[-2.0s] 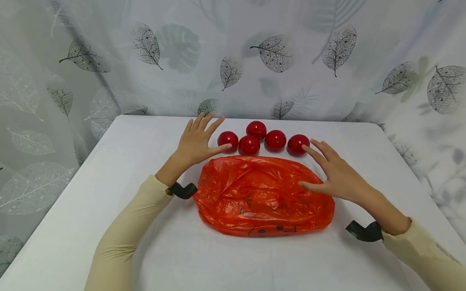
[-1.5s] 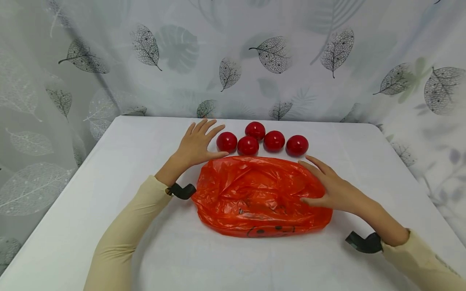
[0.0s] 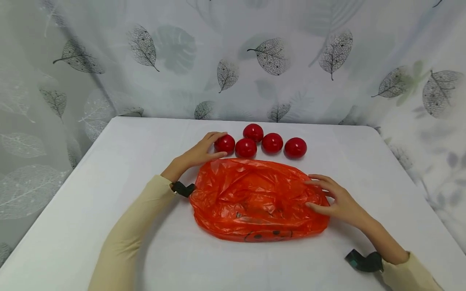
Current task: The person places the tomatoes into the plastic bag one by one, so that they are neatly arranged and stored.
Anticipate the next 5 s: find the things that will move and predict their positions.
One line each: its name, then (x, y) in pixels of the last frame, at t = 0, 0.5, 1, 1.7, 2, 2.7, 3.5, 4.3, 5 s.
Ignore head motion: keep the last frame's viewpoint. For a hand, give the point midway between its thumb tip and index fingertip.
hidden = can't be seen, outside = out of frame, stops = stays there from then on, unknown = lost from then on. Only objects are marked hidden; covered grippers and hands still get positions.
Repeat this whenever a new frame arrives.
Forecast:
red tomato: (225, 145) (225, 145) (224, 146) (222, 145) (219, 144) (221, 140) (225, 144) (229, 157) (230, 170)
left hand: (228, 144) (228, 144) (228, 144) (226, 144) (223, 143) (224, 140) (229, 145) (232, 158) (233, 170)

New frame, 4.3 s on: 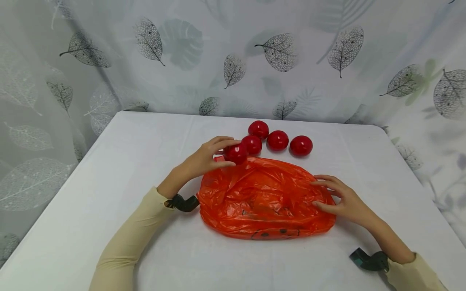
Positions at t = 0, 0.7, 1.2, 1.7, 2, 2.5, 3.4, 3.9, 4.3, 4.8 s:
red tomato: (235, 154) (236, 167) (236, 172) stops
left hand: (238, 155) (239, 168) (239, 174) (239, 176) (239, 176) (240, 174) (243, 161) (255, 152) (262, 146) (259, 143)

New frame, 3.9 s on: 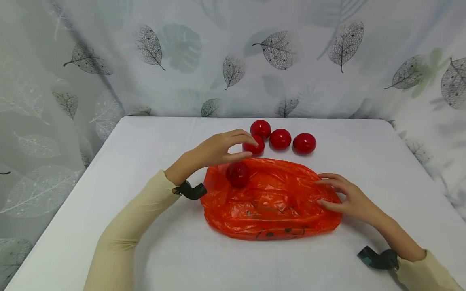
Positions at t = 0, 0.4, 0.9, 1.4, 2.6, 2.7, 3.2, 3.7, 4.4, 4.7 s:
left hand: (255, 152) (262, 145) (259, 143) (259, 144) (260, 145) (260, 146) (260, 146) (259, 146) (261, 148) (262, 152)

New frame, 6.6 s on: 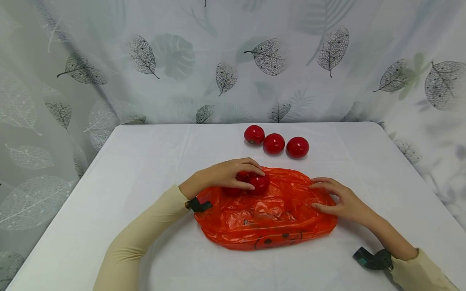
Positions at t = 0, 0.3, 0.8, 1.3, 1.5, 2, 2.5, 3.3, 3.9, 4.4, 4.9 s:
left hand: (260, 183) (260, 181) (260, 169) (262, 154) (261, 146) (258, 136) (258, 132) (260, 134) stops

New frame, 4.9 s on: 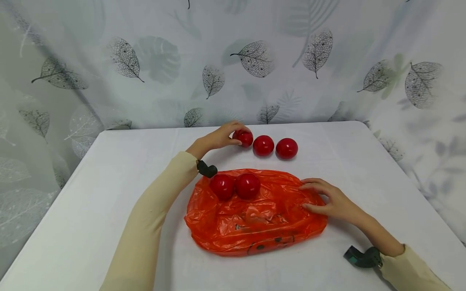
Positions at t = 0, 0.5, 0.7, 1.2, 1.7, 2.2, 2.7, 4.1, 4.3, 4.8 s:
red tomato: (243, 138) (242, 136) (242, 135) (246, 139) (255, 147) (264, 158) (270, 170) (274, 187) stops
left hand: (248, 138) (247, 137) (247, 136) (251, 142) (259, 149) (266, 161) (272, 174) (278, 187) (281, 185) (281, 174)

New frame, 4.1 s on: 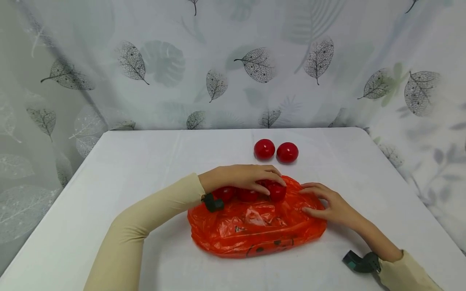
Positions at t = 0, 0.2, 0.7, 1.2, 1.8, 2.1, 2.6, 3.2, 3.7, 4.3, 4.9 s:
left hand: (279, 190) (281, 187) (281, 177) (276, 161) (275, 148) (275, 145) (274, 141) (271, 142) (273, 147) stops

